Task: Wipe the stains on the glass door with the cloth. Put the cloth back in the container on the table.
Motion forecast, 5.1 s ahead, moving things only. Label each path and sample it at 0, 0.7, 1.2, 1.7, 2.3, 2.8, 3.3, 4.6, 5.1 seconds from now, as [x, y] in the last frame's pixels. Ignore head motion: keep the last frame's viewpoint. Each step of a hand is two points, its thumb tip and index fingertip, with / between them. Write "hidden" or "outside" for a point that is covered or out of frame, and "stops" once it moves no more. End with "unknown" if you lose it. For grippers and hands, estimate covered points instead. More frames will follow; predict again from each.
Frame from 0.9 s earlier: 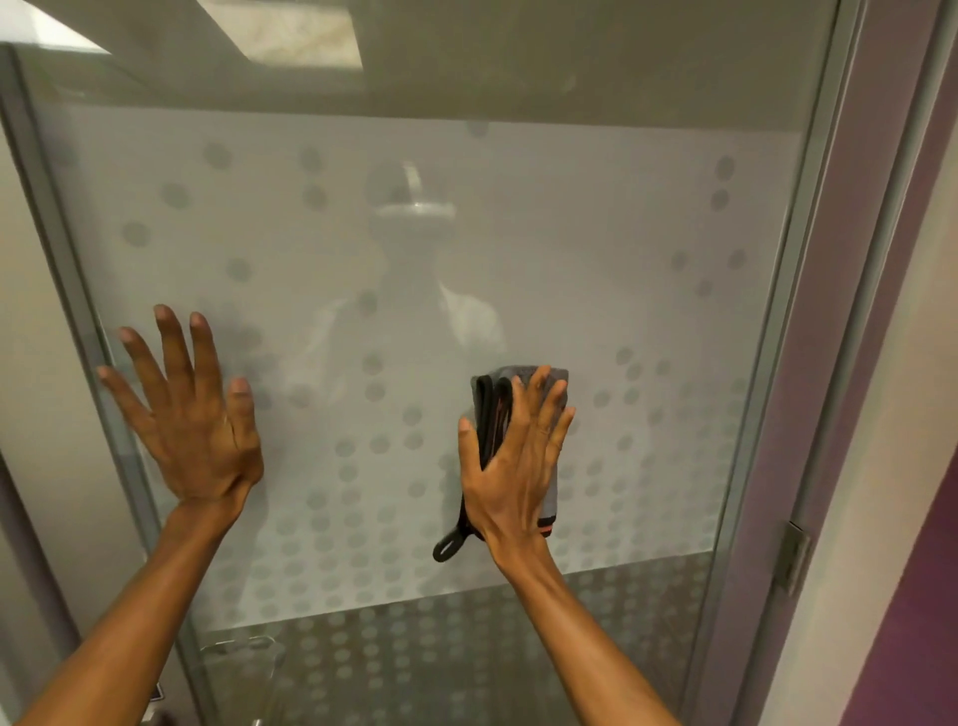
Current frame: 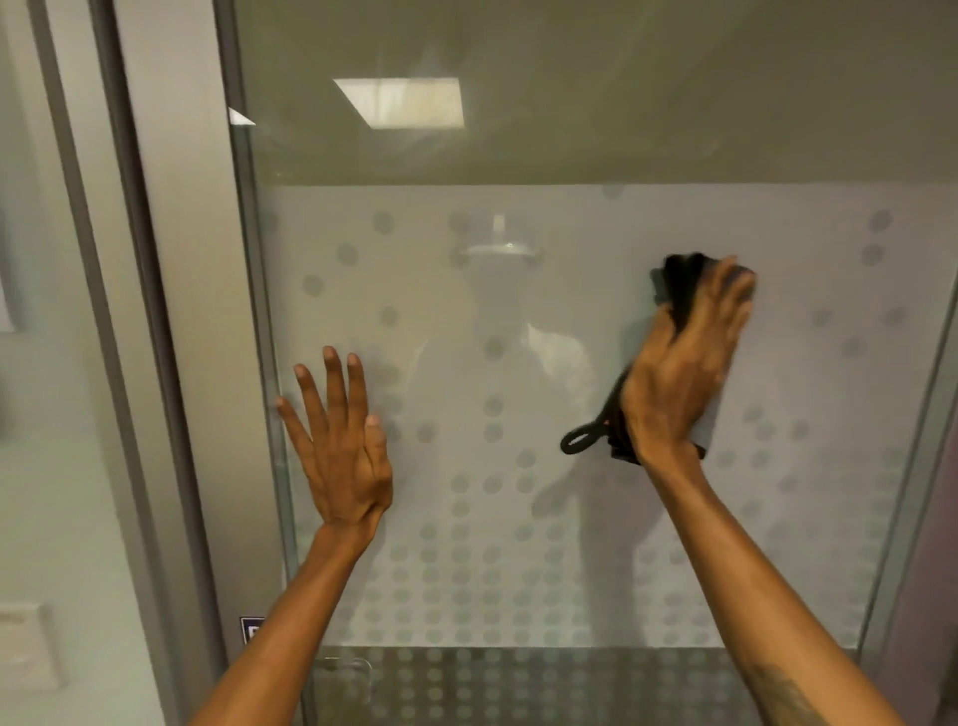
gray cloth with black and orange trim: [677, 359] [436, 406] [432, 519] [428, 606] [392, 637] outside outside hidden hidden
left hand: [366, 411]/[339, 357] [317, 412]/[319, 358] [341, 423]/[367, 408] [410, 484]/[417, 481] [383, 508]/[395, 501] [403, 591]/[426, 534] outside/[558, 664] unknown
right hand: [660, 309]/[713, 268] [394, 395]/[383, 339] [446, 440]/[414, 436] [537, 478]/[481, 455] [452, 575]/[478, 530] [500, 582]/[503, 577] [671, 682]/[643, 651] unknown

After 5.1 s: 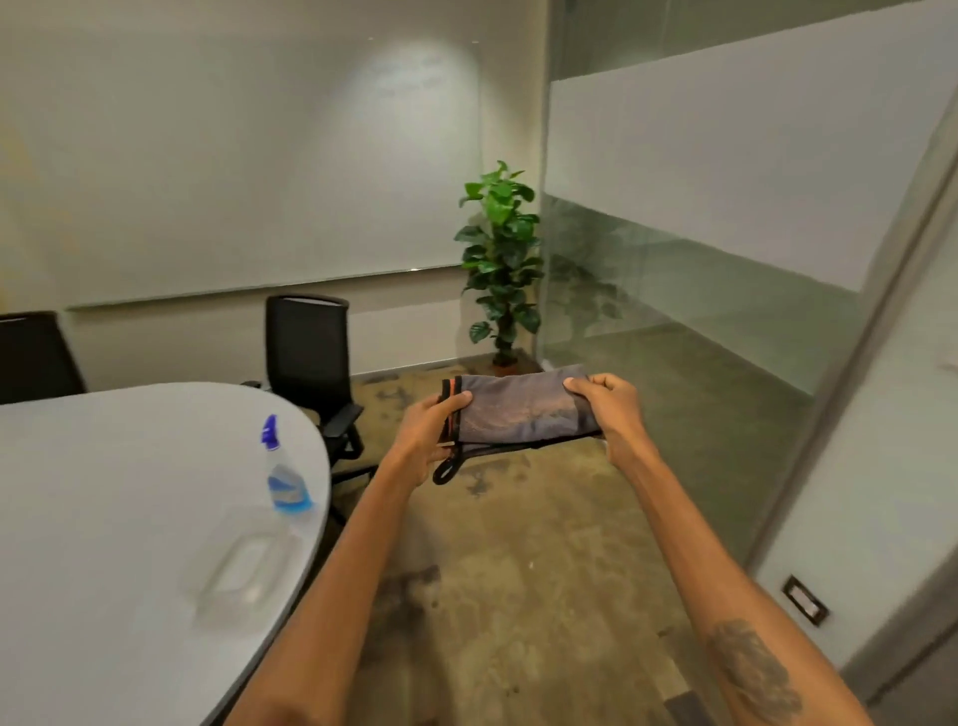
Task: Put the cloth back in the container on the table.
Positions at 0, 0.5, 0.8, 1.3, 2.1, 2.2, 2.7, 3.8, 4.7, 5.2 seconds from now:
gray cloth with black and orange trim: [522, 409] [343, 419] [281, 446] [234, 492] [222, 536] [225, 540] [221, 549] [218, 547] stops
spray bottle with blue nozzle: [283, 473] [283, 473] [283, 473] [283, 473] [283, 473] [283, 473] [283, 473] [270, 457] [229, 494] [226, 494]
left hand: [471, 397]/[468, 399] [279, 418]/[283, 430] [228, 449]/[227, 455] [182, 503]/[192, 504] [192, 532]/[198, 530] [195, 535]/[202, 533] [188, 543]/[194, 540] [181, 537]/[191, 533] [187, 538]/[194, 535] [194, 529]/[200, 529]
right hand: [564, 383]/[576, 393] [375, 394]/[379, 397] [323, 425]/[320, 425] [271, 474]/[276, 472] [244, 536]/[250, 535] [245, 540]/[252, 542] [251, 539]/[246, 543] [243, 431]/[258, 430] [207, 474]/[225, 473] [217, 481]/[232, 474]

